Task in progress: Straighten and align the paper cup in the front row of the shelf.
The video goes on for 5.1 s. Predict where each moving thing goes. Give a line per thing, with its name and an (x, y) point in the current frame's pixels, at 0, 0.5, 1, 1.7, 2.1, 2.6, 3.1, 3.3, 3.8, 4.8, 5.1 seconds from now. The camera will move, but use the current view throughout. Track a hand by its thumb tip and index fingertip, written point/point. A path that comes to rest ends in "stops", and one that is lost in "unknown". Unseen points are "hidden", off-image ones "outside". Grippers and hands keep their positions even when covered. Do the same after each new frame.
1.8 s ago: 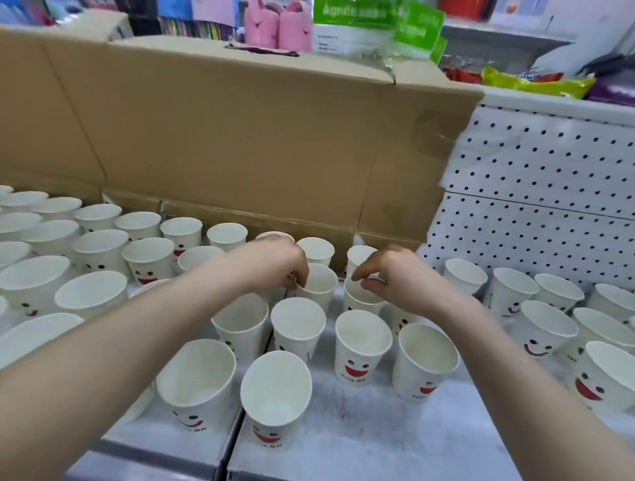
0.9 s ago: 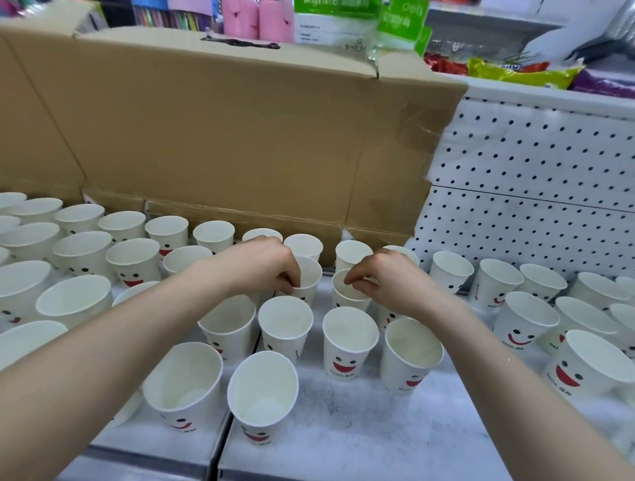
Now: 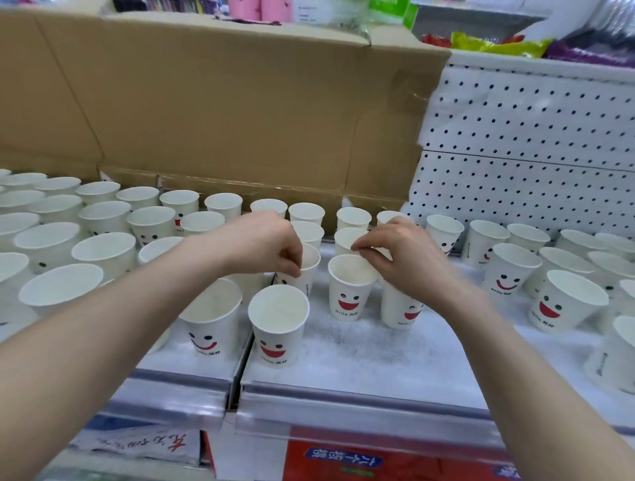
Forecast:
white smiley paper cup: (302, 269) (297, 272) (304, 278) (286, 276) (285, 282) (292, 290) stops
white smiley paper cup: (350, 287) (351, 285) (354, 288) (343, 312) stops
white smiley paper cup: (278, 323) (278, 323) (278, 323) (278, 323) (284, 325) (282, 326) (255, 303) stops
white smiley paper cup: (617, 355) (617, 355) (617, 355) (617, 355) (617, 355) (617, 355) (603, 343) (597, 338) (580, 324) (379, 341) (369, 340)
white smiley paper cup: hidden hidden hidden hidden hidden hidden outside outside outside (469, 358) (445, 356)
left hand: (298, 273)/(295, 269) (308, 267)/(300, 264) (318, 270)/(311, 269) (296, 337)/(289, 313) (287, 337)/(283, 330) (298, 335)/(292, 317) (477, 307)/(489, 261) (559, 314)/(576, 279) (577, 309)/(556, 313) (361, 350)/(372, 323) (363, 335)/(366, 328)
right hand: (364, 247)/(353, 247) (364, 241)/(352, 243) (369, 250)/(358, 252) (307, 269)/(294, 259) (307, 273)/(297, 272) (318, 273)/(301, 260) (563, 308)/(557, 274) (634, 348)/outside (625, 360)/(626, 359) (456, 366)/(450, 323) (464, 347)/(457, 341)

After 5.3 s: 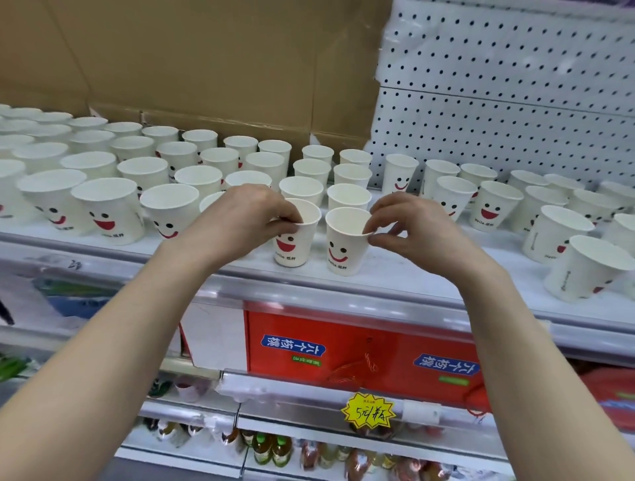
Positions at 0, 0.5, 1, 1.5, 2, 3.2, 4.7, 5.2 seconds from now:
white smiley paper cup: (451, 197) (451, 197) (451, 197) (449, 195) (400, 184) (411, 178) stops
white smiley paper cup: (494, 205) (494, 205) (494, 205) (494, 205) (494, 205) (494, 205) (403, 221) (411, 221)
white smiley paper cup: (556, 234) (556, 234) (556, 234) (556, 234) (556, 234) (556, 234) (452, 212) (438, 201)
left hand: (294, 226)/(299, 222) (296, 227)/(298, 222) (321, 209)/(318, 202) (398, 158)/(406, 150) (387, 161)/(395, 158) (454, 165)/(467, 163) (397, 216)/(395, 214) (418, 219)/(404, 213)
right hand: (373, 239)/(365, 234) (370, 240)/(365, 239) (415, 215)/(387, 202) (464, 198)/(458, 197) (438, 175)/(415, 166) (525, 176)/(516, 175) (441, 193)/(448, 198) (438, 207)/(446, 197)

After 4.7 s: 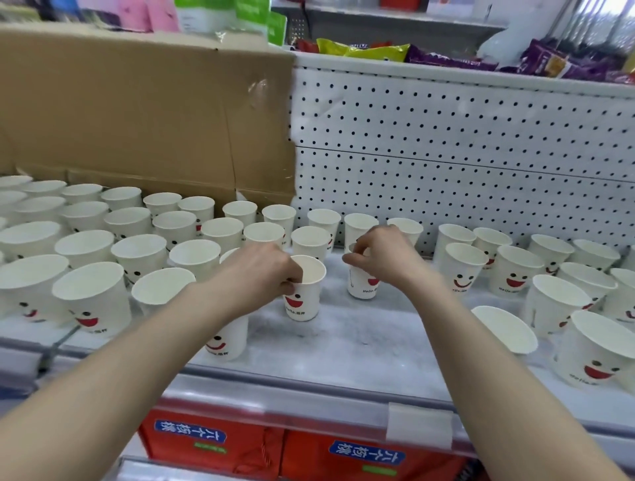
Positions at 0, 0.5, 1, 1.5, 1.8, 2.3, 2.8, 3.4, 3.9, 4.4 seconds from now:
white smiley paper cup: (364, 275) (352, 262) (347, 267) (348, 260) (353, 259) (359, 252) stops
white smiley paper cup: (504, 334) (504, 334) (504, 334) (504, 334) (504, 334) (504, 334) (505, 346) (336, 334) (325, 336) (307, 329)
white smiley paper cup: (595, 350) (595, 350) (595, 350) (595, 350) (595, 350) (595, 350) (575, 361) (399, 316) (368, 307) (365, 302)
left hand: (292, 284)/(293, 281) (309, 289)/(298, 282) (296, 292)/(295, 284) (302, 290)/(301, 284) (299, 283)/(301, 279) (377, 299)/(390, 265) (539, 372)/(511, 300) (356, 344)/(344, 283) (325, 346)/(321, 330) (300, 335)/(304, 324)
right hand: (347, 256)/(358, 260) (349, 269)/(360, 258) (319, 246)/(317, 242) (348, 262)/(344, 249) (369, 264)/(369, 269) (461, 260)/(452, 238) (572, 345)/(579, 329) (406, 318)/(405, 313) (382, 306)/(374, 304) (362, 288)/(356, 276)

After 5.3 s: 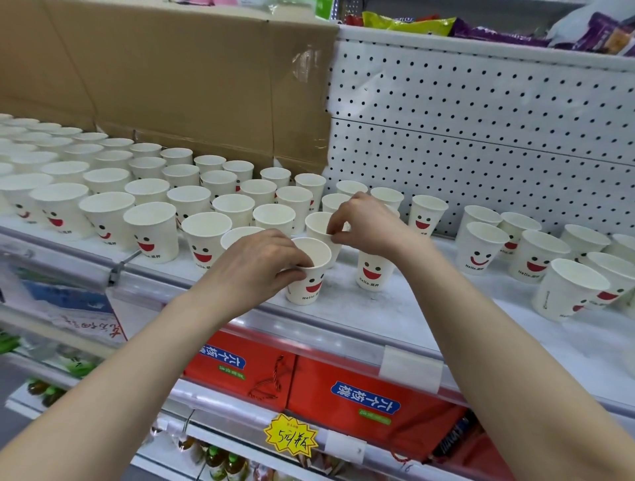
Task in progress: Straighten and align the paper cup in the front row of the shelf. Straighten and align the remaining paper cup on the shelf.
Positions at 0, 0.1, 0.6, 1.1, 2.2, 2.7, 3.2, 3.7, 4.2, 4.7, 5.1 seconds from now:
white smiley paper cup: (374, 268) (374, 268) (374, 268) (374, 261) (371, 259) (373, 249) stops
white smiley paper cup: (481, 248) (481, 248) (481, 248) (481, 248) (481, 248) (481, 248) (482, 248) (452, 268) (434, 276) (440, 275) (444, 275)
white smiley paper cup: (538, 256) (538, 256) (538, 256) (538, 256) (538, 256) (538, 256) (532, 257) (478, 253) (427, 231) (429, 230) (436, 230)
left hand: (303, 275)/(310, 266) (303, 273)/(309, 267) (332, 275)/(325, 256) (310, 275)/(313, 270) (327, 274)/(325, 267) (357, 247)/(352, 241) (478, 245)/(489, 229) (464, 266)/(457, 266) (442, 278)/(439, 275) (450, 274)/(447, 271) (450, 276)/(456, 261)
right hand: (336, 234)/(329, 233) (339, 233)/(331, 233) (339, 235)/(331, 232) (356, 252)/(360, 219) (385, 257)/(377, 253) (410, 247)/(400, 232) (529, 239)/(535, 235) (500, 240)/(493, 242) (435, 231)/(430, 226) (451, 235)/(442, 229) (476, 226)/(449, 222)

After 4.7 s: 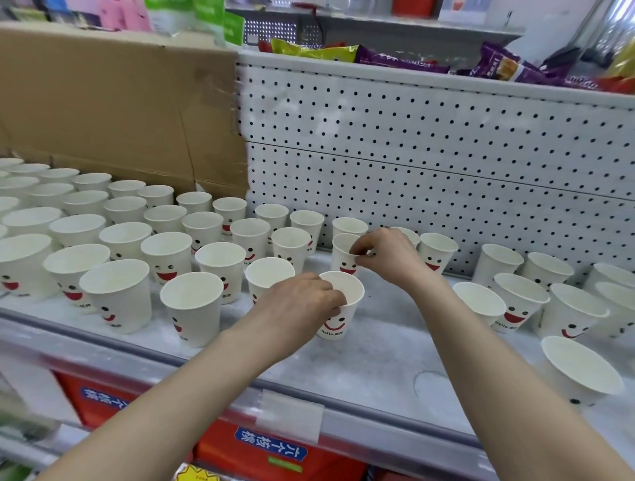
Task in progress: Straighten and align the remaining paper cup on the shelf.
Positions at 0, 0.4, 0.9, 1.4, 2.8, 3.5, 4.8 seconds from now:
white smiley paper cup: (269, 277) (269, 277) (272, 291) (272, 294) (273, 278) stops
white smiley paper cup: (337, 304) (341, 305) (330, 301) (334, 297) (339, 282) stops
white smiley paper cup: (478, 303) (478, 303) (478, 303) (478, 303) (331, 350) (281, 338) (268, 334)
white smiley paper cup: (578, 372) (578, 372) (578, 372) (578, 372) (406, 337) (351, 342) (340, 339)
left hand: (338, 305)/(341, 301) (339, 307)/(349, 289) (271, 285)/(274, 273) (281, 289)/(286, 274) (333, 354)/(332, 343) (292, 344)/(290, 322) (265, 257)/(278, 241)
right hand: (360, 260)/(352, 254) (376, 250)/(350, 247) (335, 308)/(341, 295) (348, 305)/(345, 281) (409, 348)/(416, 307) (375, 332)/(356, 316) (371, 262)/(365, 255)

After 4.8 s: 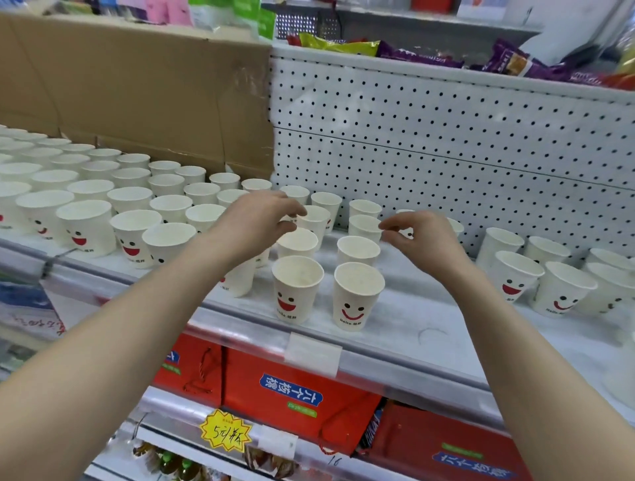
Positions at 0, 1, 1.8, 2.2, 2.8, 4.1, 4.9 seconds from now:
white smiley paper cup: (357, 252) (357, 252) (357, 252) (357, 252) (354, 253) (340, 268) hidden
white smiley paper cup: (514, 276) (514, 276) (514, 276) (514, 276) (514, 276) (514, 276) (471, 268)
white smiley paper cup: (564, 290) (564, 290) (564, 290) (564, 290) (564, 290) (564, 290) (512, 280)
left hand: (296, 222)/(306, 210) (306, 215)/(311, 209) (317, 286)/(324, 252) (323, 224)/(323, 200) (324, 242)/(320, 225) (416, 222)/(417, 219) (457, 259)/(455, 258)
right hand: (386, 231)/(380, 225) (367, 230)/(362, 225) (343, 266)/(350, 256) (377, 233)/(378, 229) (374, 239)/(364, 241) (469, 230)/(463, 220) (517, 279)/(519, 282)

